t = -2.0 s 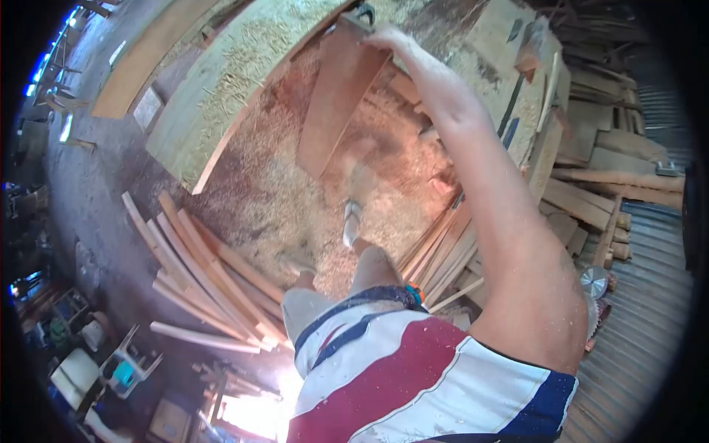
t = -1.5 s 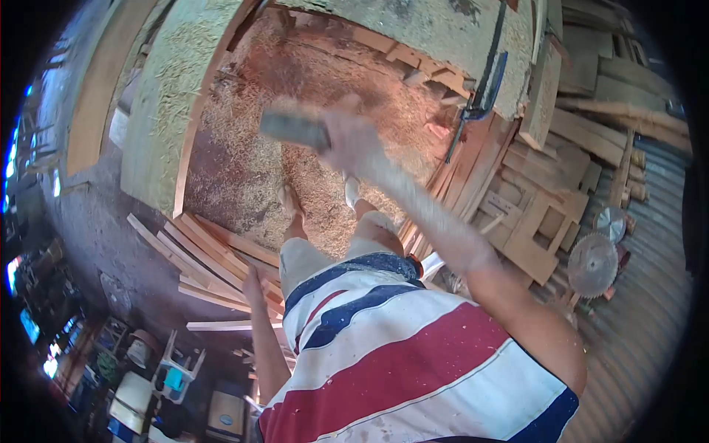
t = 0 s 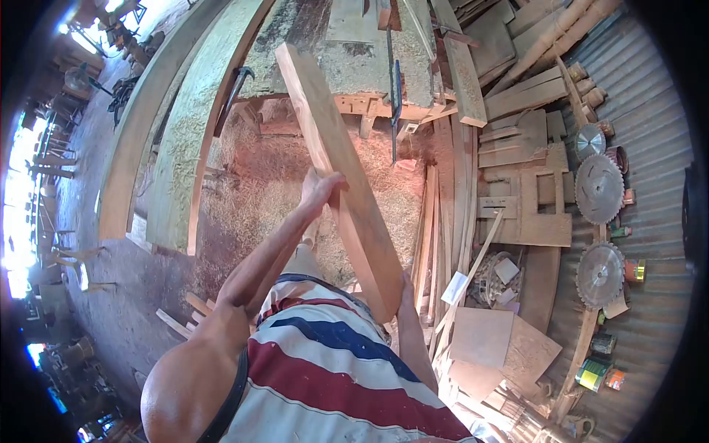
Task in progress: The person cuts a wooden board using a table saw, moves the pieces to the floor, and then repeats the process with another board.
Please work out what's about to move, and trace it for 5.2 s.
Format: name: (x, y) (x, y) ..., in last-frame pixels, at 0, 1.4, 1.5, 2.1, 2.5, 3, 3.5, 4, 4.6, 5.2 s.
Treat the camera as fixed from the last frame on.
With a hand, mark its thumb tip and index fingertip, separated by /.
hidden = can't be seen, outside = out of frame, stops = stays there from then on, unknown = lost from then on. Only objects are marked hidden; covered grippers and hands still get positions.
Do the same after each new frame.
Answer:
wide brown wooden board: (341, 188) (354, 118) (357, 117) (356, 79) (339, 113) (334, 127) (348, 95) (362, 84) (364, 75) (362, 62)
left hand: (341, 177)/(333, 174) (359, 172)/(338, 146) (365, 167)/(343, 143) (286, 76)/(316, 73) (278, 113)/(303, 114) (312, 131)/(301, 126) (347, 74)/(333, 62) (358, 60)/(344, 51) (357, 54)/(343, 45) (357, 41)/(344, 32)
right hand: (407, 269)/(390, 267) (417, 206)/(399, 206) (423, 203)/(405, 204) (431, 105)/(405, 99) (376, 173)/(373, 153) (367, 220)/(363, 231) (368, 199)/(362, 212) (382, 167)/(378, 186) (382, 152)/(376, 173) (382, 133)/(377, 153)

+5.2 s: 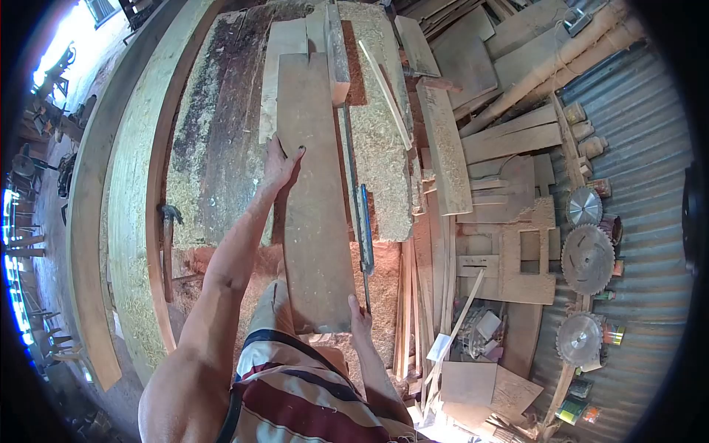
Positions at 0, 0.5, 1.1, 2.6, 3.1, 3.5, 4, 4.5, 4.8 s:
wide brown wooden board: (314, 188) (312, 166) (308, 151) (297, 124) (294, 101) (294, 80) (293, 60) (294, 52) (294, 47)
left hand: (302, 151)/(283, 133) (296, 125)/(276, 113) (307, 290)/(297, 235) (289, 229)/(292, 177) (284, 194)/(289, 142) (284, 167)/(289, 116) (285, 139)/(283, 90) (283, 114)/(283, 71) (283, 103)/(283, 63)
right hand: (352, 297)/(349, 305) (349, 275)/(345, 286) (343, 251)/(352, 263) (329, 226)/(334, 198) (322, 193)/(330, 165) (320, 164)/(328, 138) (316, 136)/(325, 113) (319, 115)/(323, 94) (345, 157)/(359, 142)

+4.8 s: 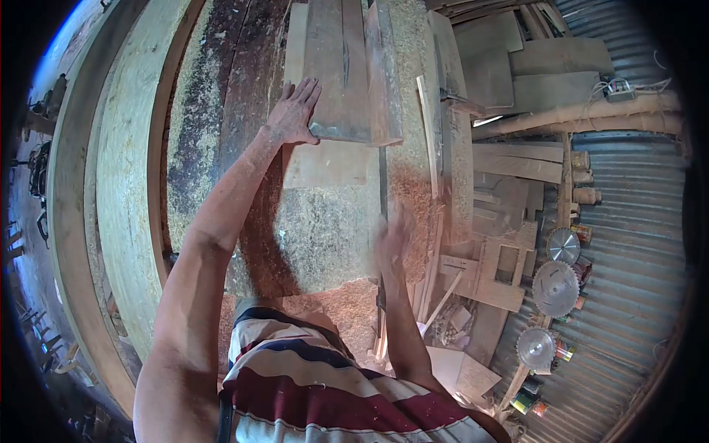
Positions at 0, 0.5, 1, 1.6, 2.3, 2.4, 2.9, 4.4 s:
wide brown wooden board: (335, 64) (335, 47) (328, 33) outside (290, 222) (293, 253) (320, 288) (316, 245)
narrow sawn wooden strip: hidden hidden (355, 28) outside outside outside outside (191, 118)
left hand: (313, 140)/(318, 85) (313, 118)/(317, 65) (311, 89)/(317, 42) (282, 56)/(259, 25) (321, 336)/(290, 314) (325, 352)/(304, 331) (206, 258)/(171, 230) (202, 178)/(179, 175)
right hand: (382, 218)/(398, 204) (377, 230)/(398, 222) (377, 234)/(397, 222) (377, 229)/(400, 220) (350, 281)/(376, 262) (327, 318)/(349, 298) (362, 356)/(363, 348) (378, 349)/(376, 347)

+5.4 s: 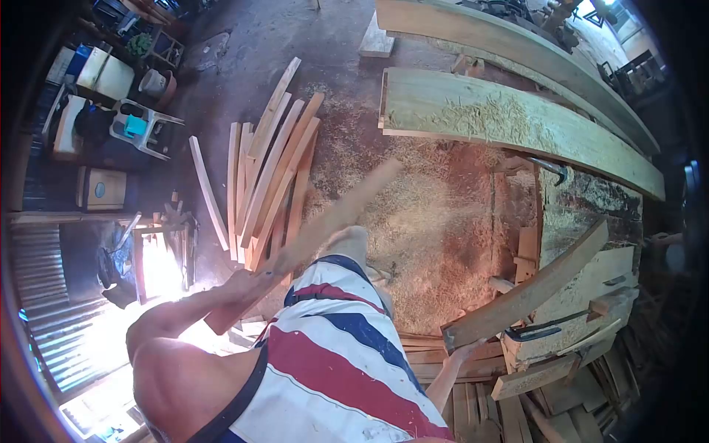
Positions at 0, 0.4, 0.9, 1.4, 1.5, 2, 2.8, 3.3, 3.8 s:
wide brown wooden board: (532, 290) (525, 273) (519, 255) (514, 303) (509, 305) (524, 304) (541, 308) (553, 308) (563, 305)
narrow sawn wooden strip: (310, 238) (276, 133) (279, 93) hidden hidden hidden hidden hidden hidden
left hand: (268, 280)/(268, 274) (259, 160)/(248, 170) (299, 177)/(295, 169) (501, 262)/(493, 255) (515, 273)/(509, 269) (533, 306)/(535, 291) (560, 309)/(567, 292) (568, 308)/(575, 290) (578, 301)/(584, 282)
right hand: (487, 333)/(474, 328) (482, 312)/(464, 309) (477, 294)/(451, 291) (458, 343)/(428, 340) (443, 344)/(422, 340) (440, 319)/(433, 320) (479, 326)/(469, 322) (496, 326)/(483, 323) (514, 323)/(500, 321)

